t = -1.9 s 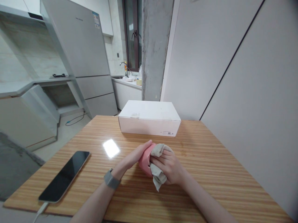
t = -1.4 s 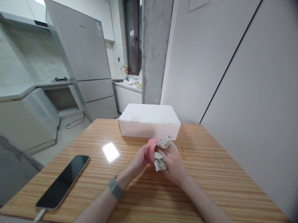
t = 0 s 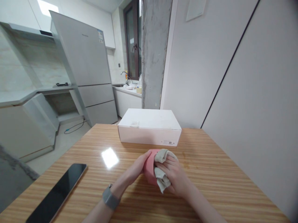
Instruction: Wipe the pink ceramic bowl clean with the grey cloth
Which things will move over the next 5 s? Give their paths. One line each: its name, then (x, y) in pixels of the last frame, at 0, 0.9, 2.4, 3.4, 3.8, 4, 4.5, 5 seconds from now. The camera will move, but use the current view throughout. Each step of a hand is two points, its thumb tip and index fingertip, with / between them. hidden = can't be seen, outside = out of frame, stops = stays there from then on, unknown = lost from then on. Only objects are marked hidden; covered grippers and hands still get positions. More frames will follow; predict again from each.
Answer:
pink ceramic bowl: (151, 167) (153, 161) (153, 161) (154, 164) (145, 175) (150, 166) (154, 161) (150, 161)
grey cloth: (163, 168) (165, 167) (165, 166) (167, 168) (157, 180) (163, 171) (165, 176) (173, 151)
left hand: (152, 150)/(160, 154) (152, 154)/(161, 154) (153, 152)/(162, 154) (154, 156)/(165, 154) (153, 152)/(157, 160) (152, 151)/(152, 158) (160, 172)/(161, 154) (140, 145)/(148, 148)
right hand: (160, 178)/(151, 166) (161, 176)/(152, 164) (161, 175)/(154, 162) (163, 178)/(155, 168) (155, 189)/(146, 177) (159, 181)/(151, 168) (164, 181)/(152, 169) (176, 150)/(170, 143)

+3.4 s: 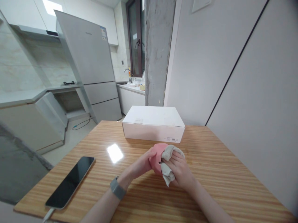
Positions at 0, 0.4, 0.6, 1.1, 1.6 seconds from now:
pink ceramic bowl: (157, 159) (149, 168) (154, 160) (158, 156) (154, 156)
grey cloth: (170, 164) (161, 174) (166, 166) (167, 171) (176, 147)
left hand: (158, 151)/(168, 150) (156, 148)/(160, 156) (155, 146)/(156, 153) (163, 166)/(164, 150) (144, 141)/(152, 144)
right hand: (166, 172)/(159, 163) (158, 182)/(150, 171) (162, 174)/(154, 163) (166, 175)/(155, 164) (179, 146)/(173, 140)

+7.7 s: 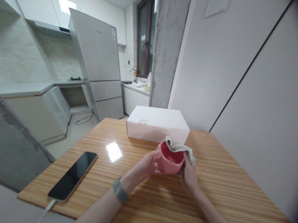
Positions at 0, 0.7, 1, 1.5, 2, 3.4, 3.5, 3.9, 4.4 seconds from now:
pink ceramic bowl: (169, 158) (169, 160) (166, 162) (169, 167) (168, 157) (160, 153) (163, 152) (167, 153) (163, 153)
grey cloth: hidden (181, 151) (177, 150) (176, 151) (184, 153) (176, 157) (179, 157) (182, 159) (180, 157)
left hand: (160, 151)/(166, 155) (159, 149)/(167, 154) (158, 150)/(164, 151) (159, 151)/(165, 154) (163, 155)/(167, 148) (156, 147)/(154, 145) (153, 145)/(156, 145) (159, 150)/(165, 147) (156, 146)/(156, 142)

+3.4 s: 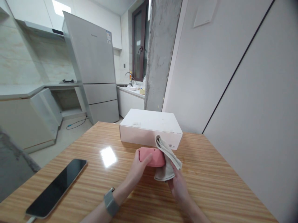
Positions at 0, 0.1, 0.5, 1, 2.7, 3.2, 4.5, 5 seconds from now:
pink ceramic bowl: (153, 157) (155, 156) (159, 157) (156, 157) (151, 154) (161, 154) (157, 159) (161, 156)
grey cloth: (169, 161) (171, 160) (174, 162) (172, 161) (169, 162) (173, 164) (171, 164) (176, 159)
left hand: (148, 151)/(147, 149) (145, 149)/(149, 149) (151, 155)/(157, 151) (148, 150)/(149, 146) (150, 154)/(147, 144) (151, 154)/(153, 147) (151, 157)/(152, 149) (149, 150)/(151, 144)
right hand: (170, 163)/(168, 155) (173, 160)/(170, 153) (177, 153)/(169, 148) (174, 157)/(170, 153) (171, 159)/(169, 153) (177, 152)/(170, 149) (173, 153)/(167, 150) (178, 153)/(172, 149)

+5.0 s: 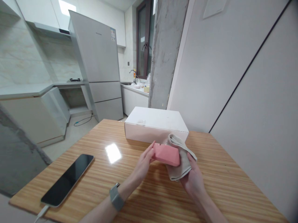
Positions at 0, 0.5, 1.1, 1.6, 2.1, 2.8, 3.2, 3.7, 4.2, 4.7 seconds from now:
pink ceramic bowl: (167, 154) (162, 157) (167, 158) (159, 160) (166, 155) (164, 161) (159, 156) (167, 162) (158, 156) (166, 160)
grey cloth: (183, 158) (177, 162) (183, 159) (175, 161) (182, 158) (180, 160) (176, 160) (183, 161) (175, 161) (178, 157)
left hand: (155, 148)/(156, 142) (159, 155)/(156, 147) (158, 153)/(157, 144) (158, 156)/(154, 145) (156, 150)/(157, 144) (164, 168)/(160, 147) (159, 154)/(154, 143) (160, 158)/(165, 151) (158, 153)/(153, 144) (160, 158)/(161, 147)
right hand: (185, 151)/(178, 148) (180, 154)/(175, 150) (185, 151)/(180, 147) (177, 156)/(174, 151) (184, 154)/(180, 149) (181, 149)/(170, 146) (178, 156)/(174, 153) (185, 152)/(176, 149) (178, 156)/(174, 152) (182, 151)/(173, 146)

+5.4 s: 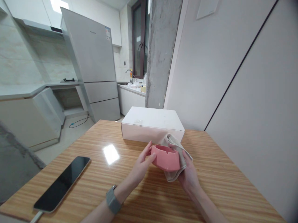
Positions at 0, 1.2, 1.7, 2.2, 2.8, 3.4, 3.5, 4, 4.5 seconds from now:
pink ceramic bowl: (165, 158) (162, 158) (156, 154) (166, 166) (159, 161) (155, 153) (153, 150) (156, 154) (159, 155)
grey cloth: (179, 155) (179, 156) (173, 157) (180, 154) (177, 156) (169, 161) (169, 160) (170, 162) (170, 167)
left hand: (155, 152)/(153, 141) (154, 152)/(158, 146) (152, 150)/(150, 147) (164, 167)/(160, 156) (148, 148)/(165, 153) (146, 145)/(156, 148) (148, 146)/(150, 144) (154, 151)/(148, 142) (160, 159)/(154, 142)
right hand: (181, 149)/(172, 146) (179, 158)/(175, 152) (171, 169)/(170, 157) (183, 154)/(179, 150) (178, 153)/(172, 150) (173, 153)/(165, 149) stops

